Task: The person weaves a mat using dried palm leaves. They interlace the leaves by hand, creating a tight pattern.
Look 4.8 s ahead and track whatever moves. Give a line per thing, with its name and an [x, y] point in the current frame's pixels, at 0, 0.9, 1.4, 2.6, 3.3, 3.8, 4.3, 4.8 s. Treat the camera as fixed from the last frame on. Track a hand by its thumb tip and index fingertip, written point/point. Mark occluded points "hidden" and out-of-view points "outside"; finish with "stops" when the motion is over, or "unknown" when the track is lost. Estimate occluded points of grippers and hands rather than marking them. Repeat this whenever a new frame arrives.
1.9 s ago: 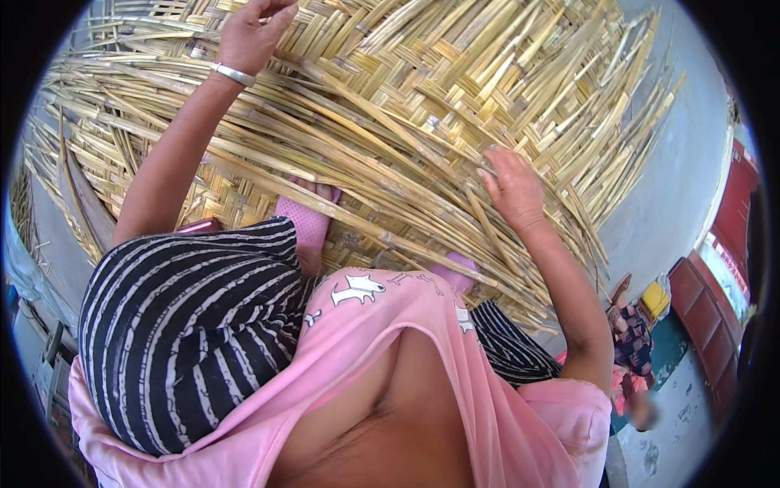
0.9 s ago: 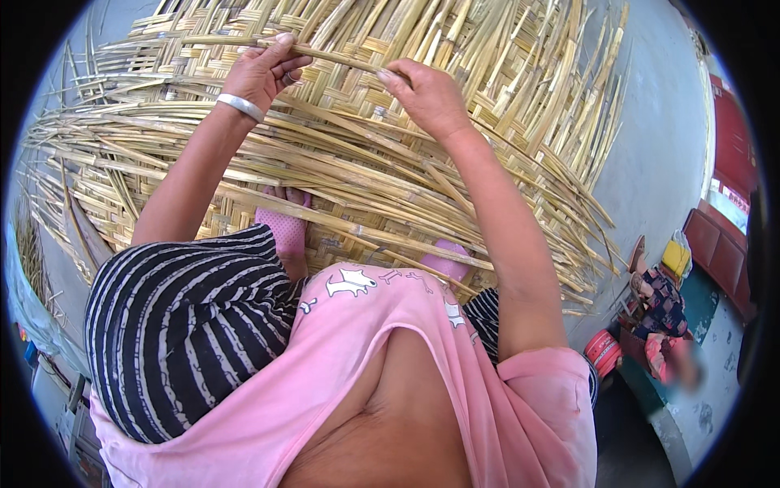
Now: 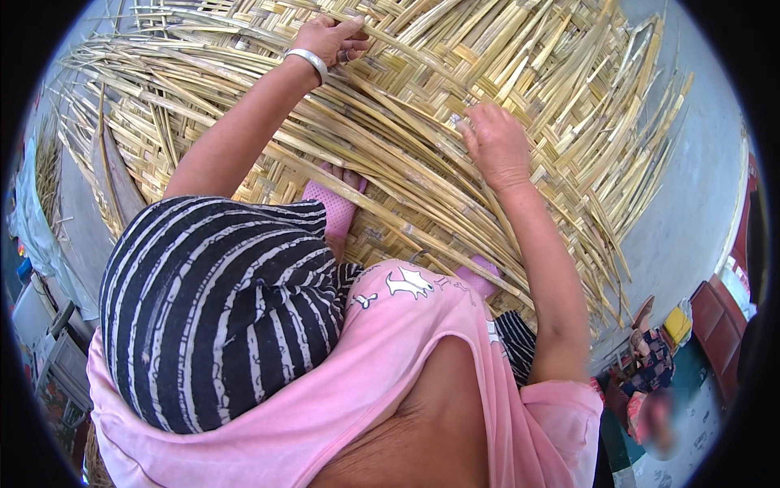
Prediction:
long olive-brown dried leaf strip: [427, 61] [453, 71] stops
pale yellow dried leaf strip: hidden [446, 106] [439, 114] [402, 100] stops
left hand: [362, 17]/[354, 27] [384, 81]/[379, 74] [383, 77]/[382, 66] [280, 126]/[276, 118] [314, 122]/[307, 125] [306, 103]/[306, 113] [307, 115]/[311, 123] [327, 107]/[334, 113]
right hand: [462, 126]/[470, 118] [499, 137]/[503, 134] [489, 147]/[494, 138] [427, 168]/[434, 165] [419, 165]/[421, 158] [413, 156]/[420, 150] [431, 157]/[430, 152] [434, 148]/[430, 136]

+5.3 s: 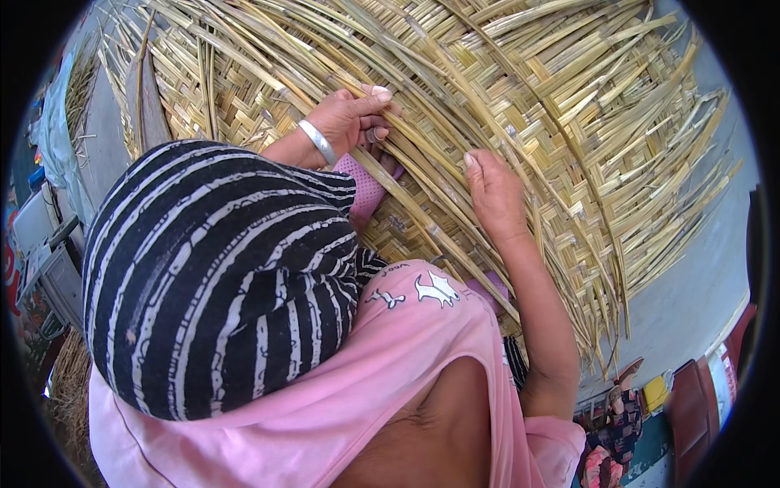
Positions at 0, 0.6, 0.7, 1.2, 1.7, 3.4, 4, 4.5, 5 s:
long tapered split leaf strip: hidden hidden hidden [440, 123] [448, 110] hidden [705, 168] hidden [750, 213]
left hand: [386, 93]/[390, 96] [395, 124]/[398, 140] [395, 111]/[400, 126] [394, 77]/[397, 81] [391, 73]/[389, 78] unknown
right hand: [466, 164]/[471, 154] [468, 167]/[476, 163] [467, 168]/[475, 164] [476, 156]/[477, 165] [485, 150]/[492, 144] unknown

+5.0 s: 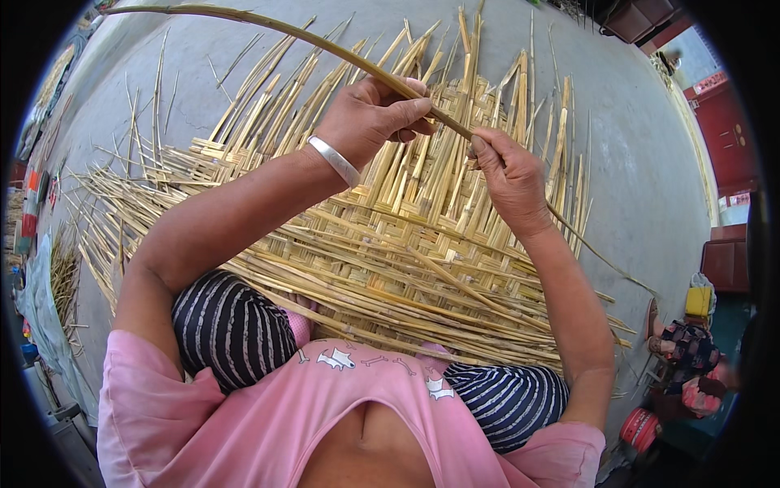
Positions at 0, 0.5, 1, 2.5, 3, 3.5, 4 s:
long tapered split leaf strip: [451, 123] [440, 118] [438, 125] [431, 134] [445, 137] [457, 144] [458, 144]
left hand: [424, 101]/[424, 97] [413, 86]/[412, 98] [413, 93]/[411, 98] [369, 72]/[364, 77] [388, 83]/[390, 87] [407, 105]/[401, 102] [424, 148]/[412, 155]
right hand: [474, 143]/[471, 137] [465, 136]/[470, 125] [457, 133]/[463, 144] [474, 168]/[479, 178] [482, 158]/[489, 170] [497, 161]/[490, 174] [479, 159]/[498, 178]

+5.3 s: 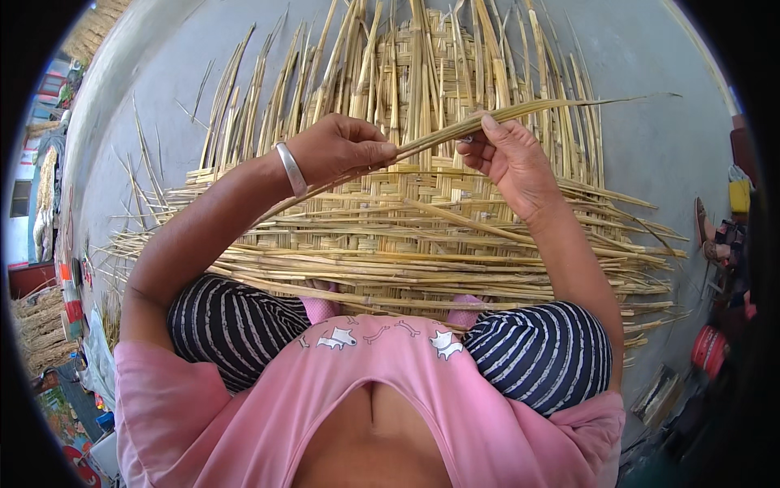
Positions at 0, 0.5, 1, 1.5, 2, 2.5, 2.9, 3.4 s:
long tapered split leaf strip: [408, 149] [427, 190] [423, 201] [415, 214] [415, 207] [423, 224] stops
left hand: [392, 150]/[391, 162] [423, 190]/[409, 197] [414, 207]/[392, 210] [361, 228]/[338, 226] [408, 216]/[393, 236] [415, 237]/[393, 254] [398, 226]/[380, 235] [428, 220]/[408, 231]
right hand: [487, 119]/[470, 125] [452, 177]/[442, 185] [451, 186]/[452, 192] [474, 194]/[478, 197] [455, 184]/[453, 190] [449, 207]/[448, 208] [453, 196]/[452, 198] [434, 207]/[436, 211]

